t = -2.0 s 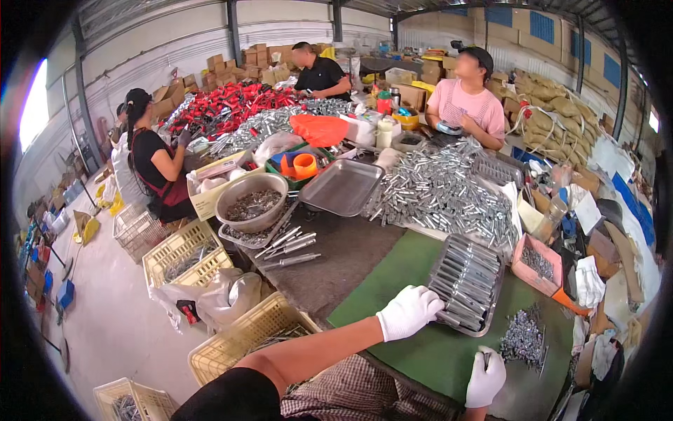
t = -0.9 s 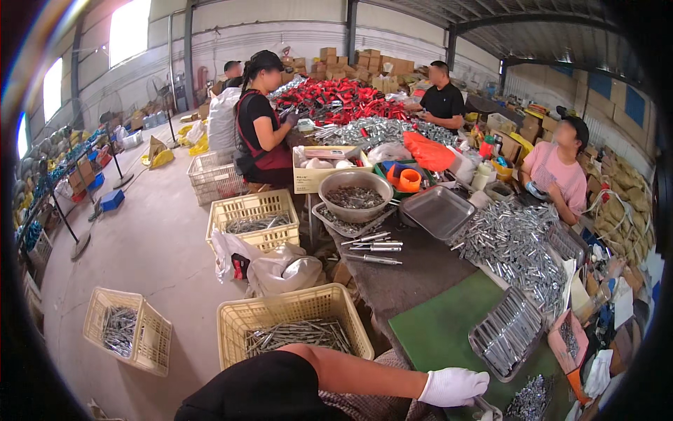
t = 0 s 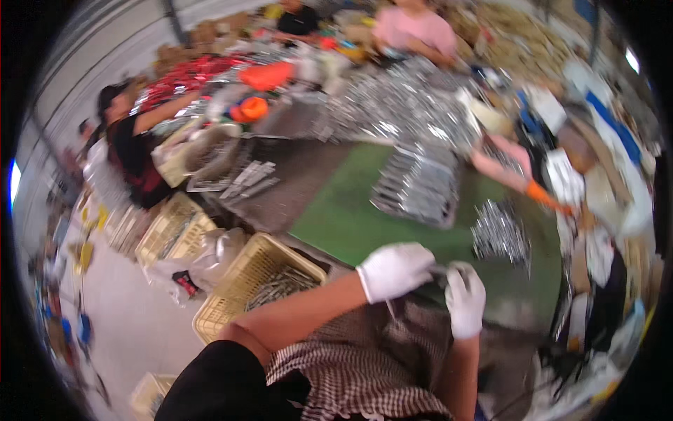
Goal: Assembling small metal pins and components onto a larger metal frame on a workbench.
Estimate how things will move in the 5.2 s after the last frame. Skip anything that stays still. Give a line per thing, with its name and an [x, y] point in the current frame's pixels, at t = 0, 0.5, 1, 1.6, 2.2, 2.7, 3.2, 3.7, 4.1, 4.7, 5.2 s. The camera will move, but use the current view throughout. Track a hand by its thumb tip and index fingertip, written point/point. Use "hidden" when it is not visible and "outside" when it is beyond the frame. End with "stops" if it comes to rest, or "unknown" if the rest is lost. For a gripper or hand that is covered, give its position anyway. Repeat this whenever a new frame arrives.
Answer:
silver metal tube with inner rod: [433, 270] [434, 273] [438, 275] [443, 277] [448, 280] [450, 281] [426, 283] [432, 286] [435, 287] stops
small metal hand tool: hidden [463, 283] [468, 289] [477, 293] [482, 295] [484, 294] [504, 281] [501, 279] [482, 299] [514, 265] [482, 309]
left hand: [426, 279]/[425, 266] [422, 276]/[423, 269] [434, 276]/[429, 267] [434, 283]/[439, 268] [438, 281]/[455, 274] [439, 281]/[455, 274] [439, 290]/[452, 287] [445, 293]/[456, 288] [448, 293]/[456, 288] [454, 299]/[460, 294] [456, 298]/[463, 293]
right hand: [452, 273]/[448, 269] [448, 284]/[451, 267] [458, 281]/[450, 274] [463, 287]/[460, 288] [472, 289]/[469, 288] [473, 289]/[471, 288] [495, 277]/[497, 272] [491, 276]/[495, 274] [469, 297]/[475, 295] [507, 261]/[515, 262] [474, 304]/[479, 301]

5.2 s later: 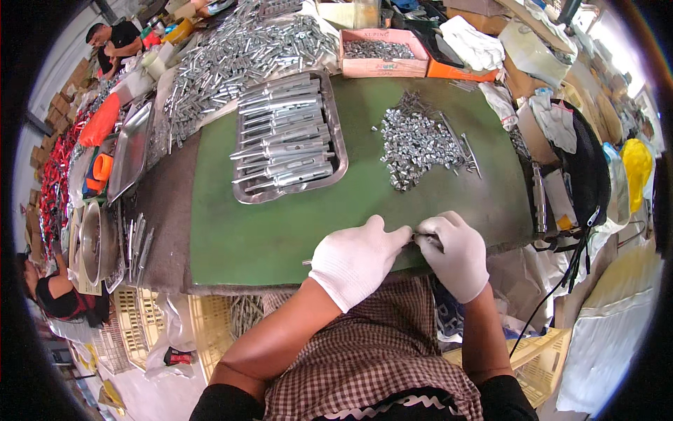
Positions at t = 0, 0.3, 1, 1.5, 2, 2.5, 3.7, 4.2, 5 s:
silver metal tube with inner rod: hidden hidden hidden hidden hidden hidden hidden [304, 145] [365, 219]
small metal hand tool: [433, 242] [431, 238] [452, 220] [461, 209] [450, 184] hidden [365, 176] [344, 144] [404, 212]
left hand: [395, 247]/[400, 236] [389, 252]/[402, 234] [386, 252]/[398, 234] [387, 246]/[386, 229] [198, 332]/[194, 328] [223, 310]/[217, 300] [285, 164]/[288, 145] [291, 153]/[292, 139] [356, 232]/[358, 210]
right hand: [421, 240]/[425, 235] [418, 241]/[423, 236] [466, 194]/[440, 230] [484, 188]/[459, 219] [446, 162]/[432, 143] [422, 189]/[409, 177] [350, 178]/[360, 185] [328, 153]/[328, 156] [393, 212]/[376, 212]

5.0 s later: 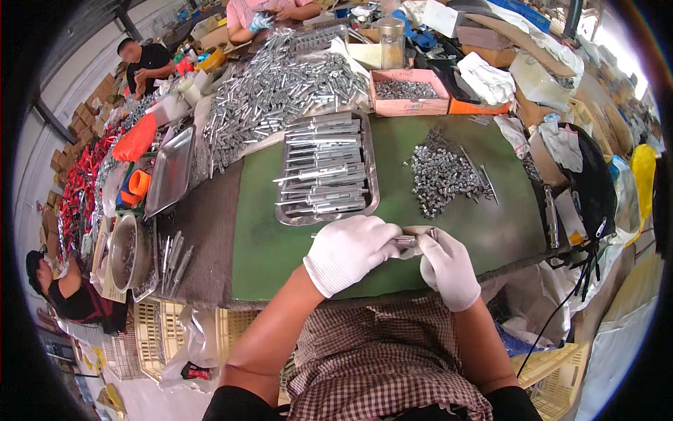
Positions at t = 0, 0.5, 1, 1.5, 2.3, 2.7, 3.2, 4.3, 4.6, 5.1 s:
silver metal tube with inner rod: [400, 242] [404, 252] [402, 251] [385, 269] [393, 271] stops
small metal hand tool: [433, 236] [447, 244] [466, 234] [467, 142] [451, 256] [465, 205] [463, 233] [469, 236] [470, 237] [479, 239]
left hand: [392, 254]/[393, 234] [390, 261]/[404, 244] [395, 256]/[408, 244] [407, 266]/[413, 261] [417, 266]/[420, 255] [415, 265]/[418, 256] [416, 269]/[417, 262] [406, 275]/[425, 252] [404, 277]/[422, 256] [421, 269]/[419, 251]
right hand: [424, 235]/[408, 236] [430, 250]/[429, 248] [450, 239]/[447, 228] [470, 148]/[472, 141] [440, 255]/[444, 251] [452, 208]/[455, 202] [452, 236]/[453, 231] [459, 230]/[452, 232] [487, 216]/[465, 247] [489, 217]/[474, 248]

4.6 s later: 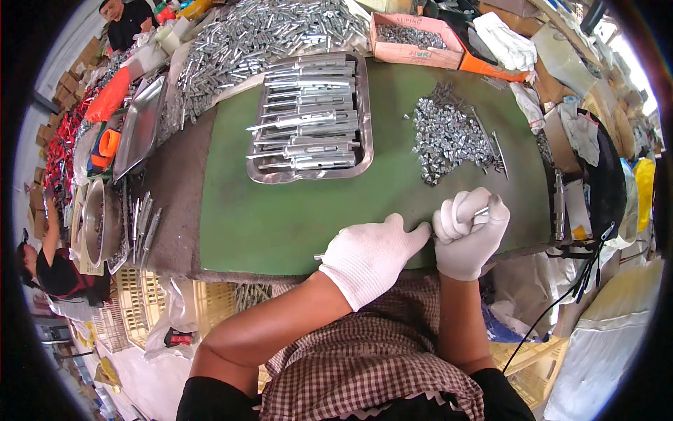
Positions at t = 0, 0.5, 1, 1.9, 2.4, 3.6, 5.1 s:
small metal hand tool: [478, 214] [486, 216] [474, 216] [451, 229] [449, 233] [481, 207] [438, 230]
left hand: [396, 250]/[418, 227] [416, 242]/[415, 220] [411, 242]/[407, 236] [409, 242]/[410, 222] [403, 243]/[416, 224] [409, 239]/[407, 227] [311, 135]/[311, 115]
right hand: [499, 192]/[471, 225] [499, 192]/[480, 226] [490, 192]/[462, 220] [439, 230]/[438, 224] [435, 236]/[441, 231] [499, 183]/[477, 217] [420, 224]/[422, 225]

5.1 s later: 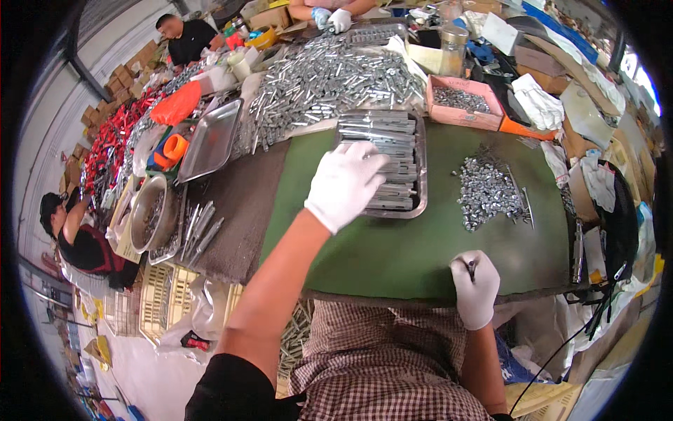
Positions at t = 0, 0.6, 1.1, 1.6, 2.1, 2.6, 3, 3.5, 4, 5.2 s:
silver metal tube with inner rod: hidden [441, 237] [443, 274] [418, 279] [417, 279] [417, 280] [421, 279] [423, 280] [423, 279] [447, 276]
small metal hand tool: [471, 269] [482, 256] [484, 271] [522, 215] [500, 249] [479, 271] [491, 266] [512, 215] [512, 227] [487, 272]
left hand: [378, 179]/[380, 163] [428, 252]/[437, 229] [419, 278]/[441, 263] [431, 282]/[444, 276] [436, 280]/[445, 271] [438, 281]/[447, 270] [443, 280]/[447, 273] [446, 280]/[451, 272] [446, 281]/[449, 274] [452, 286]/[463, 273]
right hand: [457, 264]/[459, 265] [477, 255]/[463, 241] [467, 271]/[463, 273] [516, 217]/[517, 211] [485, 249]/[490, 245] [470, 273]/[475, 264] [482, 268]/[483, 259] [507, 220]/[514, 211] [508, 230]/[512, 223] [482, 277]/[496, 276]

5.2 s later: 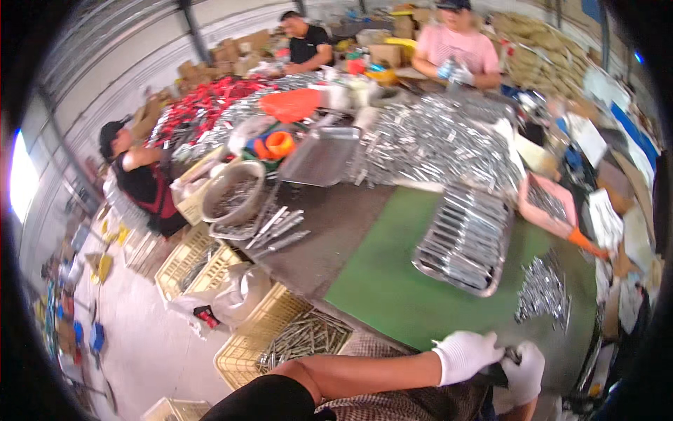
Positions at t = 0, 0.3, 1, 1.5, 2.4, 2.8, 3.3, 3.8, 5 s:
silver metal tube with inner rod: [478, 350] [477, 341] [461, 341] [467, 347] hidden hidden hidden hidden hidden
silver metal tube with inner rod: hidden hidden hidden hidden [454, 268] [454, 266] [443, 261] [441, 302] [482, 344]
small metal hand tool: [512, 356] [513, 349] [540, 339] [529, 352] hidden hidden [513, 334] [497, 346] [513, 354]
left hand: [481, 360]/[493, 351] [475, 356]/[488, 345] [471, 348]/[491, 339] [480, 352]/[481, 345] [365, 314]/[376, 305] [457, 279]/[466, 265] [448, 269]/[452, 256] [444, 309]/[453, 292] [469, 344]/[489, 338]
right hand: [506, 359]/[518, 361] [507, 349]/[510, 348] [557, 325]/[536, 344] [546, 335]/[516, 356] [528, 329]/[522, 314] [511, 332]/[501, 324] [505, 332]/[496, 324] [489, 346]/[479, 337] [497, 355]/[500, 347]

